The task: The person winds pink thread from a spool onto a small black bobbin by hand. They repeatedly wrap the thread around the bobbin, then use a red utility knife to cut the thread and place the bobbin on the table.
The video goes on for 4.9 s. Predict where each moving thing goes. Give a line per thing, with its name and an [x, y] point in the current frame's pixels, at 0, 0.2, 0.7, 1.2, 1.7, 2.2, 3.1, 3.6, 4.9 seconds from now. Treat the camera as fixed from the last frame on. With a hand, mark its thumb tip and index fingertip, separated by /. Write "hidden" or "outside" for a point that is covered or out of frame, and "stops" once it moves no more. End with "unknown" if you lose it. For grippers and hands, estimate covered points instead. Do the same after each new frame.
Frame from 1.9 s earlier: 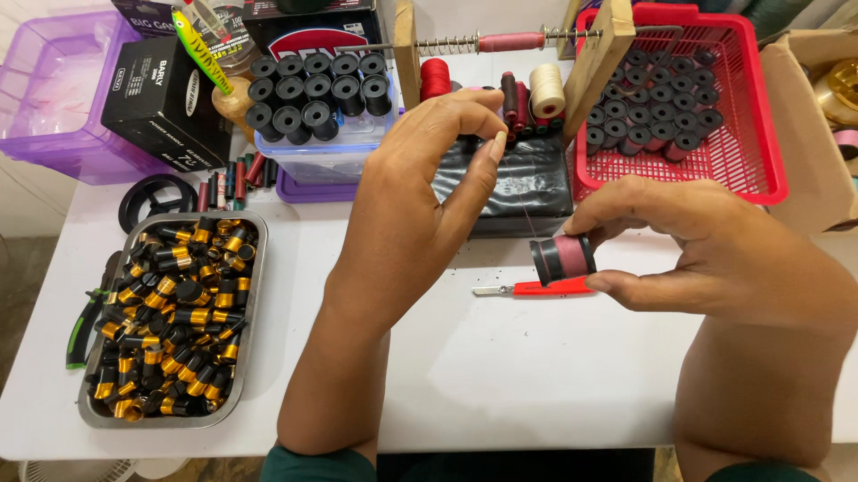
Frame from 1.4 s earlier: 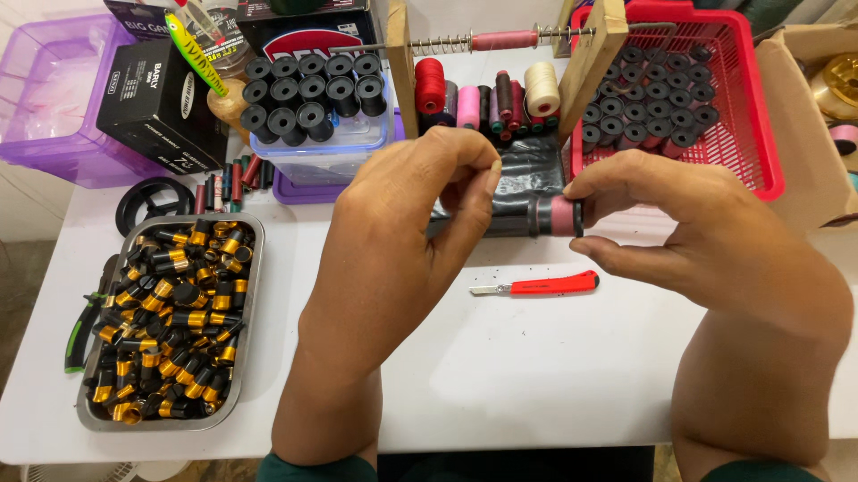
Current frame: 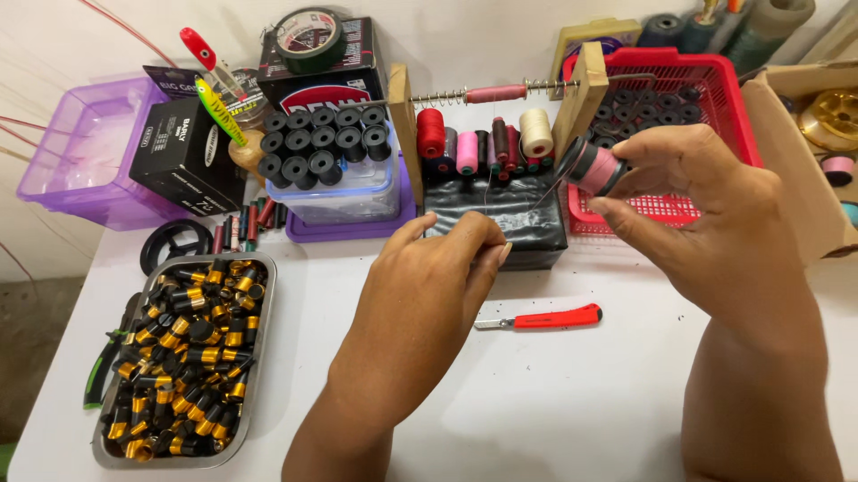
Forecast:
small black bobbin with pink thread: [591, 166] [602, 161] [621, 158] [637, 153] [633, 150] [613, 152] [630, 177] [611, 183] [629, 150]
left hand: [499, 248]/[492, 253] [497, 247]/[490, 252] [516, 253]/[512, 257] [537, 265]/[534, 263] [525, 259]/[525, 259] [511, 271]/[510, 273] [517, 271]/[508, 279] [501, 275]/[493, 282] [587, 213]/[583, 202]
right hand: [596, 208]/[628, 155] [607, 199]/[642, 148] [626, 195]/[660, 141] [644, 184]/[677, 139] [653, 171]/[663, 143] [633, 167]/[642, 144] [651, 200]/[658, 172] [626, 208]/[635, 180] [645, 183]/[660, 128]

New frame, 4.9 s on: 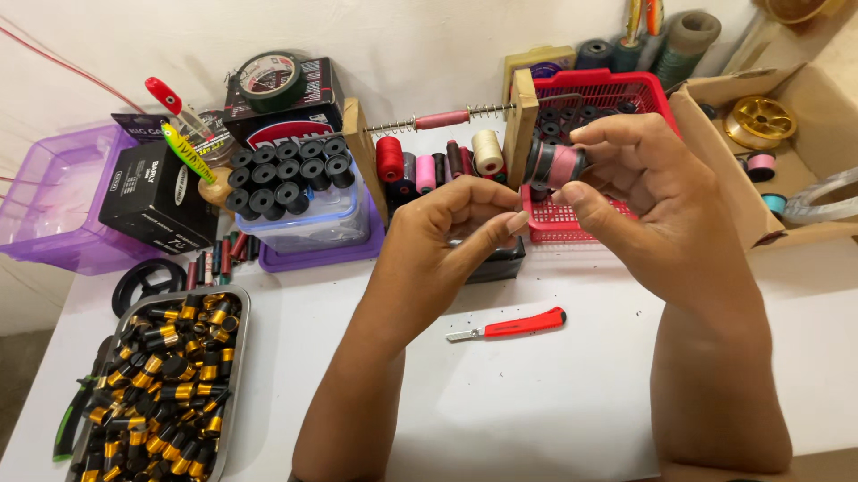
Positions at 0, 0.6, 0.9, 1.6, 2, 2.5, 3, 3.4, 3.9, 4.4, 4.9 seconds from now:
small black bobbin with pink thread: [555, 165] [547, 162] [552, 157] [547, 177] [534, 200] [524, 270] [514, 226] [532, 193] [544, 177] [548, 177] [534, 203]
left hand: [522, 222]/[521, 213] [507, 224]/[506, 230] [500, 227]/[498, 230] [501, 223]/[498, 225] [492, 212]/[489, 215] [444, 185]/[439, 189] [427, 215]/[427, 220] [461, 252]/[458, 255] [475, 254]/[466, 260] [484, 235]/[484, 238] [482, 221]/[481, 228]
right hand: [572, 192]/[578, 144] [565, 184]/[568, 143] [563, 197]/[574, 139] [561, 204]/[564, 160] [553, 221]/[544, 182] [555, 287]/[525, 245] [524, 254]/[516, 219] [543, 222]/[545, 183] [553, 213]/[562, 170] [566, 197]/[566, 164] [561, 215]/[548, 188]

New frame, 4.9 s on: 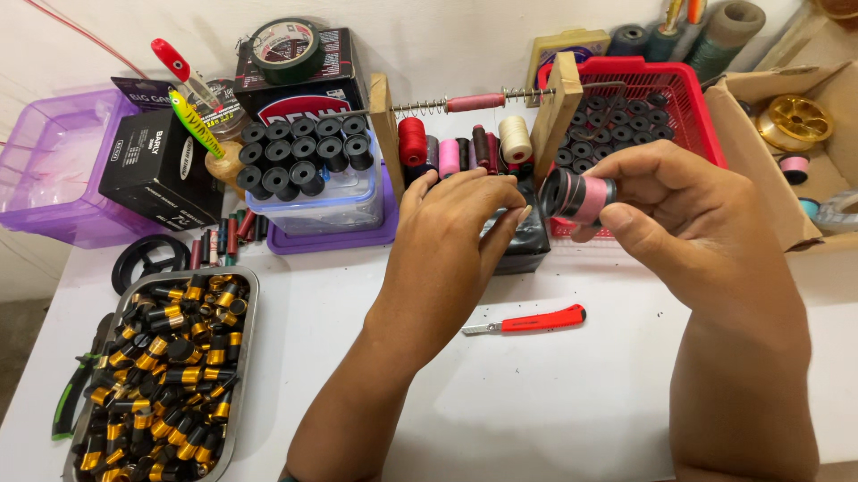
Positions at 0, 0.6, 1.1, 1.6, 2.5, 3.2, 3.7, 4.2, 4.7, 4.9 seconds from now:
small black bobbin with pink thread: [578, 197] [577, 273] [551, 268] [559, 203] [588, 164] [595, 164] [538, 283] [570, 175] [576, 227] [543, 323]
left hand: [519, 214]/[517, 221] [494, 193]/[491, 194] [464, 173]/[465, 176] [473, 203]/[471, 209] [494, 241]/[487, 254] [496, 232]/[492, 240] [469, 186]/[465, 194] [493, 244]/[482, 251] [493, 223]/[488, 226] [465, 189]/[465, 196]
right hand: [609, 211]/[594, 181] [620, 286]/[579, 243] [584, 293]/[558, 255] [572, 233]/[569, 198] [595, 198]/[615, 157] [611, 194]/[629, 150] [570, 308]/[547, 271] [579, 207]/[592, 168] [599, 261]/[594, 203] [580, 343]/[554, 316]

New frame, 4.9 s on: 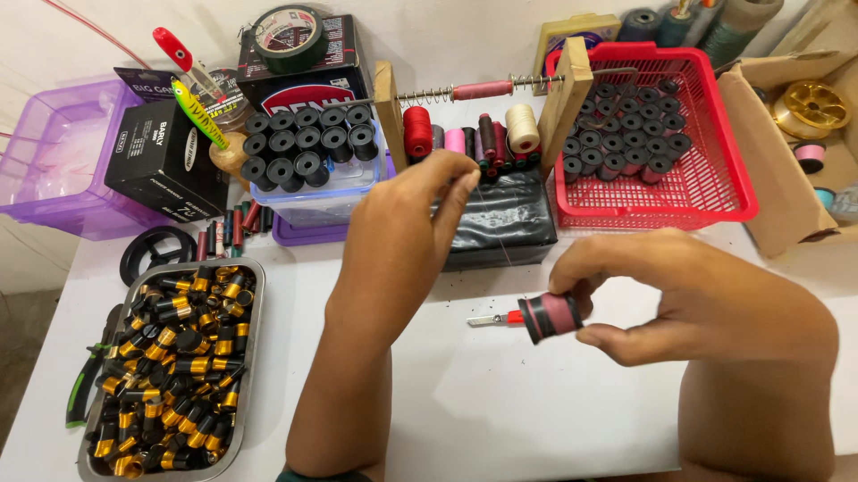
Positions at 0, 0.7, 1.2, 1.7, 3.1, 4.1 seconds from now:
small black bobbin with pink thread: [551, 316] [607, 149] [548, 301] [592, 163] [565, 276] [548, 301]
left hand: [471, 180]/[471, 187] [493, 241]/[480, 250] [468, 184]/[467, 192] [494, 246]/[483, 256] [478, 205]/[472, 212] [469, 185]/[467, 196]
right hand: [588, 336]/[562, 309] [612, 189]/[647, 142] [586, 321]/[555, 292] [600, 199]/[620, 151] [598, 304]/[586, 252] [583, 324]/[558, 294]

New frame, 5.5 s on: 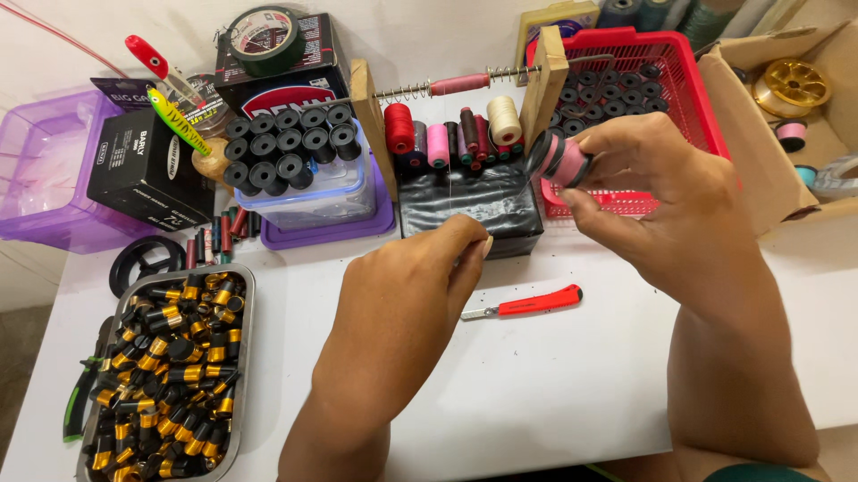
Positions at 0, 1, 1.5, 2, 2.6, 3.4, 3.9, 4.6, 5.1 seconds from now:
small black bobbin with pink thread: [559, 159] [569, 177] [536, 200] [566, 249] [560, 178] [572, 199] [554, 179] [565, 170] [538, 220]
left hand: [480, 248]/[471, 255] [478, 245]/[465, 255] [460, 240]/[458, 239] [472, 220]/[461, 228] [480, 251]/[471, 259] [482, 251]/[469, 263] [479, 261]/[472, 266] [483, 264]/[476, 273] [461, 240]/[458, 241]
right hand: [573, 196]/[586, 147] [577, 217]/[605, 160] [549, 231]/[548, 206] [593, 284]/[602, 221] [570, 215]/[591, 166] [592, 243]/[618, 184] [562, 220]/[576, 174] [573, 213]/[599, 161] [552, 255]/[547, 220]

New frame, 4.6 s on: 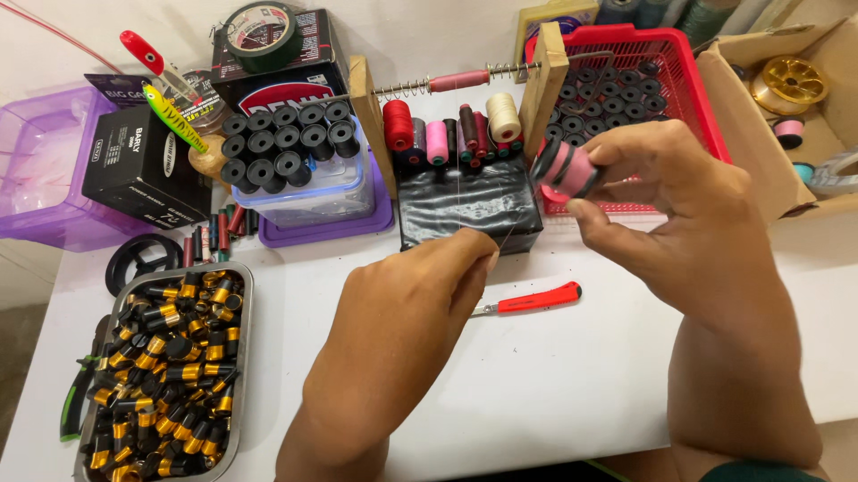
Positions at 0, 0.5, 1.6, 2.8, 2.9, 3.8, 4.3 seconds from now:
small black bobbin with pink thread: [566, 167] [538, 218] [556, 272] [558, 173] [561, 185] [556, 251] [557, 179]
left hand: [484, 262]/[476, 270] [461, 237]/[459, 239] [477, 230]/[471, 233] [475, 260]/[468, 269] [480, 249]/[468, 256] [473, 236]/[465, 241] [480, 261]/[470, 266]
right hand: [574, 210]/[600, 159] [552, 252]/[547, 218] [582, 309]/[586, 251] [568, 210]/[581, 163] [570, 221]/[591, 177] [582, 289]/[593, 230] [569, 216]/[587, 165]

